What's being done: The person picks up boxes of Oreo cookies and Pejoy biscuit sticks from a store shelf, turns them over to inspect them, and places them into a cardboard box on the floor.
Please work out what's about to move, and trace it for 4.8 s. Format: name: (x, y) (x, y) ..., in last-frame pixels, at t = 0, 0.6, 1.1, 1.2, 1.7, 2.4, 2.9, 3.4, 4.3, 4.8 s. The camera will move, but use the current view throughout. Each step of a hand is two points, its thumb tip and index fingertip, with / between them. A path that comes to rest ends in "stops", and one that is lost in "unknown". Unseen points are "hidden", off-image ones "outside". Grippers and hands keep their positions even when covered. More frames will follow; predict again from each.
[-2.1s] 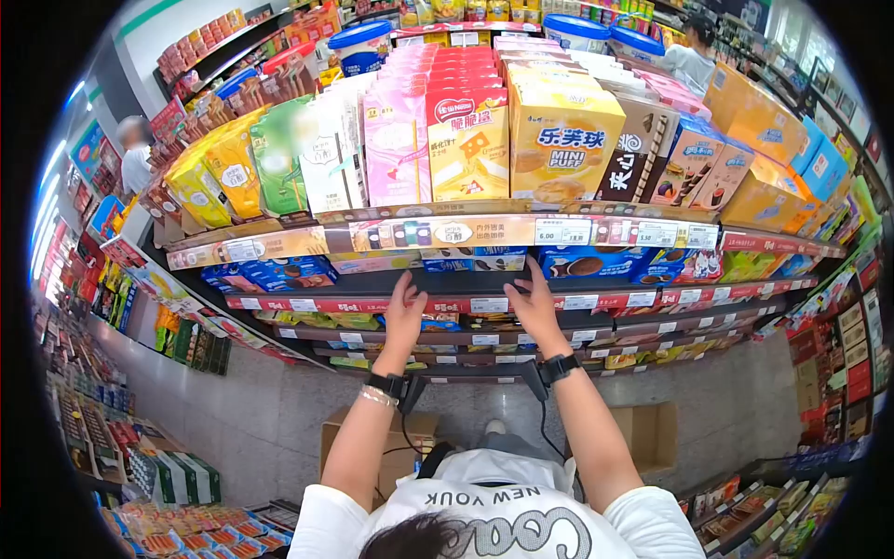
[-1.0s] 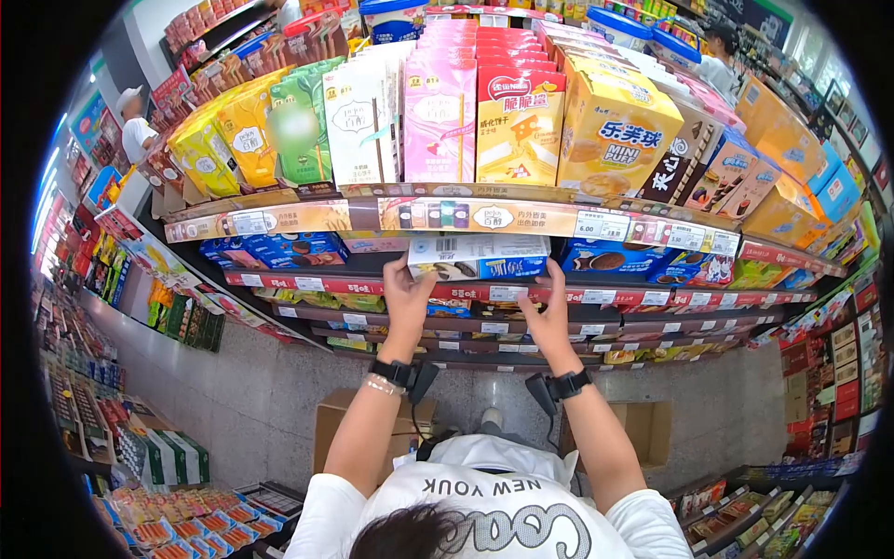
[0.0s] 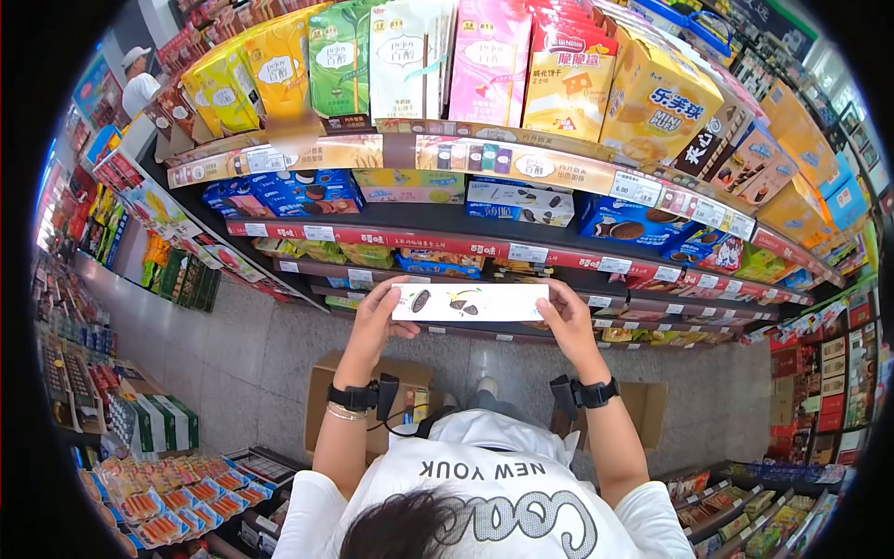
blue and white vanilla Oreo Thins box: (469, 302) (469, 320) (467, 347) (467, 351) (487, 383) (384, 436) (336, 429) (398, 429) (409, 415) (411, 409)
left hand: (396, 291)/(409, 281) (389, 309)/(413, 306) (395, 337)/(409, 331) (395, 345)/(407, 336) (416, 395)/(424, 387) (339, 450)/(332, 430) (314, 450)/(302, 433) (386, 446)/(385, 449) (407, 427)/(409, 432) (375, 448)/(369, 450)
right hand: (535, 306)/(539, 281) (528, 335)/(534, 311) (531, 350)/(534, 333) (533, 353)/(534, 335) (551, 370)/(548, 349) (449, 423)/(423, 417) (357, 404)/(351, 384) (402, 410)/(397, 399) (402, 404)/(393, 394) (385, 401)/(385, 398)

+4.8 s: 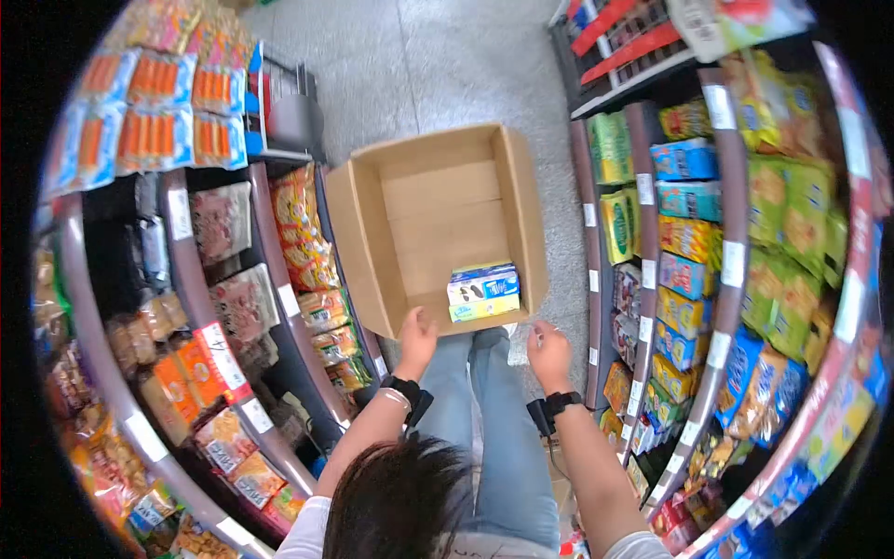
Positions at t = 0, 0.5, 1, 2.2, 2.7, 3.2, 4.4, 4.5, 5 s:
blue and white vanilla Oreo Thins box: (782, 489) (782, 489) (782, 489) (771, 498) (746, 542) outside outside outside (496, 542)
left hand: (434, 321)/(422, 307) (510, 422)/(515, 397) (674, 526)/(684, 504) (776, 502)/(799, 479) (755, 552)/(772, 542) outside outside outside outside/(354, 533)
right hand: (533, 332)/(536, 325) (690, 499)/(692, 491) outside (750, 535)/(749, 537) outside outside outside outside outside/(632, 553)

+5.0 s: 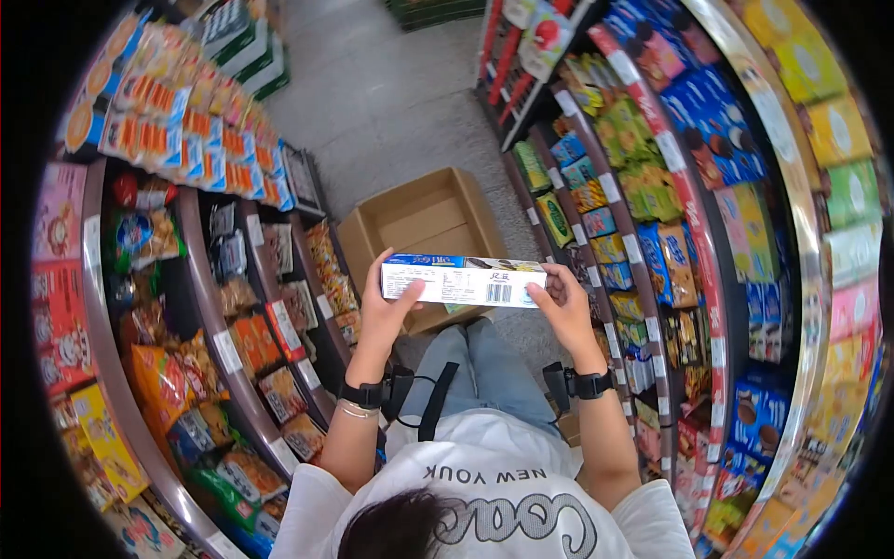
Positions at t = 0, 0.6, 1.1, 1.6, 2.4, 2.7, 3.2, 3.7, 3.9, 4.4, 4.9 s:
blue and white vanilla Oreo Thins box: (464, 281) (434, 309) (434, 289) (453, 270) (456, 265) stops
left hand: (418, 282)/(397, 255) (403, 311)/(398, 309) (412, 289)/(410, 293) (427, 270)/(431, 275) (432, 272)/(432, 276) (424, 281)/(427, 284) (424, 291)/(428, 293) (563, 308)/(565, 306) (655, 325)/(657, 318) (770, 314)/(777, 302) (777, 316)/(781, 308)
right hand: (529, 288)/(536, 267) (459, 298)/(465, 288) (444, 279)/(449, 265) (465, 263)/(471, 254) (464, 258)/(469, 251) (468, 259)/(469, 258) (557, 293)/(559, 288) (663, 388)/(665, 383) (704, 392)/(708, 387) (767, 359)/(777, 359) (770, 352)/(775, 349)

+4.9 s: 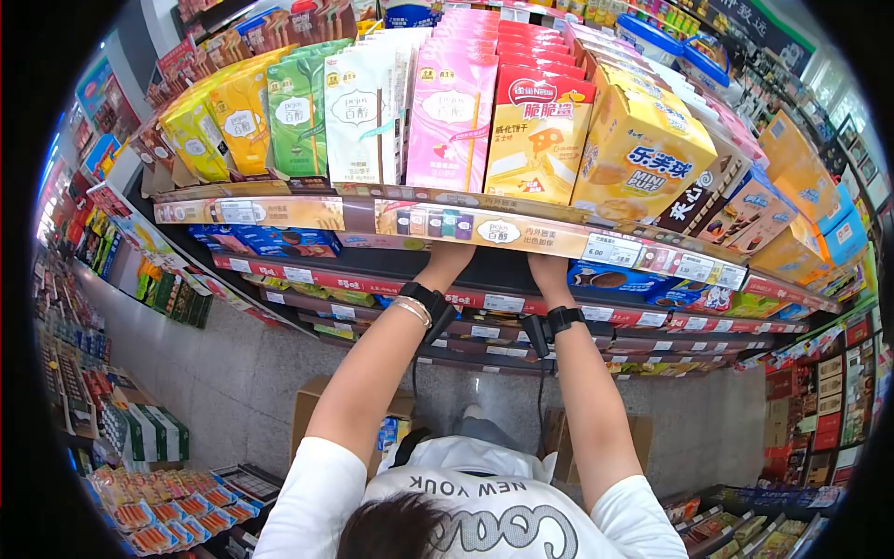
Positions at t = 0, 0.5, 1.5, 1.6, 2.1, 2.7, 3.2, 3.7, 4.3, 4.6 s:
blue and white strawberry Oreo Thins box: hidden hidden (452, 358) (447, 375) (435, 388) (435, 402) (356, 414) (334, 458) (362, 443) (371, 440)
left hand: (478, 223)/(475, 212) (476, 227)/(470, 216) (399, 379)/(374, 342) (395, 399)/(370, 359) (372, 403)/(358, 365) (361, 403)/(364, 382) (298, 428)/(295, 410) (324, 486)/(318, 481) (356, 456)/(354, 460) (369, 452)/(369, 458)
right hand: (529, 238)/(533, 226) (522, 245)/(533, 233) (502, 386)/(526, 357) (500, 400)/(521, 369) (492, 412)/(505, 376) (495, 404)/(500, 388) (398, 408)/(401, 379) (342, 431)/(333, 417) (361, 428)/(358, 418) (369, 430)/(365, 419)

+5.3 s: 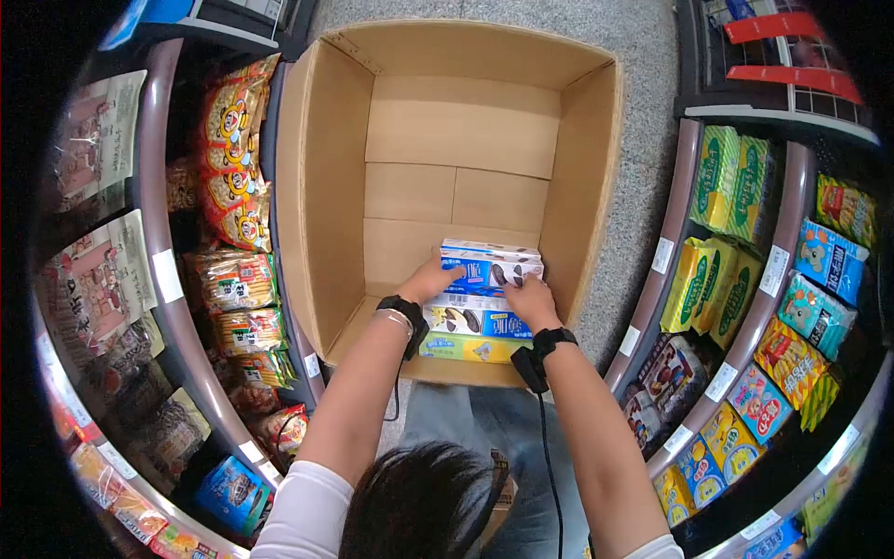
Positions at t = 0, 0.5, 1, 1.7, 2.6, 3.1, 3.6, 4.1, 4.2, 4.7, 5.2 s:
left hand: (463, 270)/(453, 251) (397, 435)/(393, 415) unknown
right hand: (508, 290)/(528, 277) (564, 459)/(563, 450) unknown

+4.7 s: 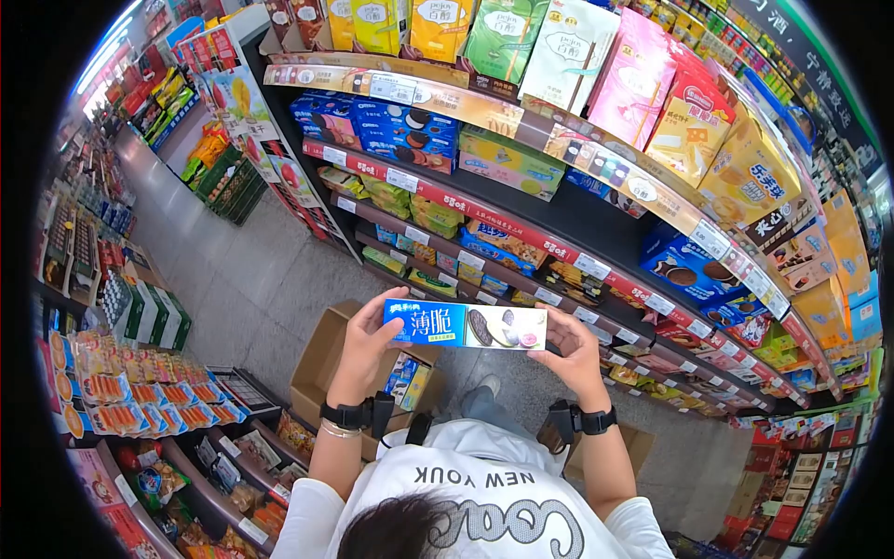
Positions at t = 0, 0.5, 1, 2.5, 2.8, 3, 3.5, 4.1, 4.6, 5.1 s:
blue and pale green Oreo Thins box with pink flower: (465, 326) (467, 334) (437, 343) (387, 380) (391, 377) (394, 375) (398, 373) (398, 373) hidden hidden
left hand: (403, 322)/(400, 291) (400, 330)/(404, 302) (358, 341)/(372, 321) (373, 394)/(368, 395) (383, 388)/(379, 388) (380, 381)/(380, 383) (372, 400)/(370, 402) (359, 382)/(361, 378) (443, 328)/(445, 322) (558, 245)/(557, 224)
right hand: (532, 354)/(544, 309) (538, 337)/(541, 316) (507, 333)/(507, 317) (386, 363)/(388, 354) (387, 364)/(389, 356) (391, 366)/(394, 355) (391, 356)/(394, 356) (460, 328)/(460, 325) (579, 335)/(577, 330) (614, 246)/(624, 235)

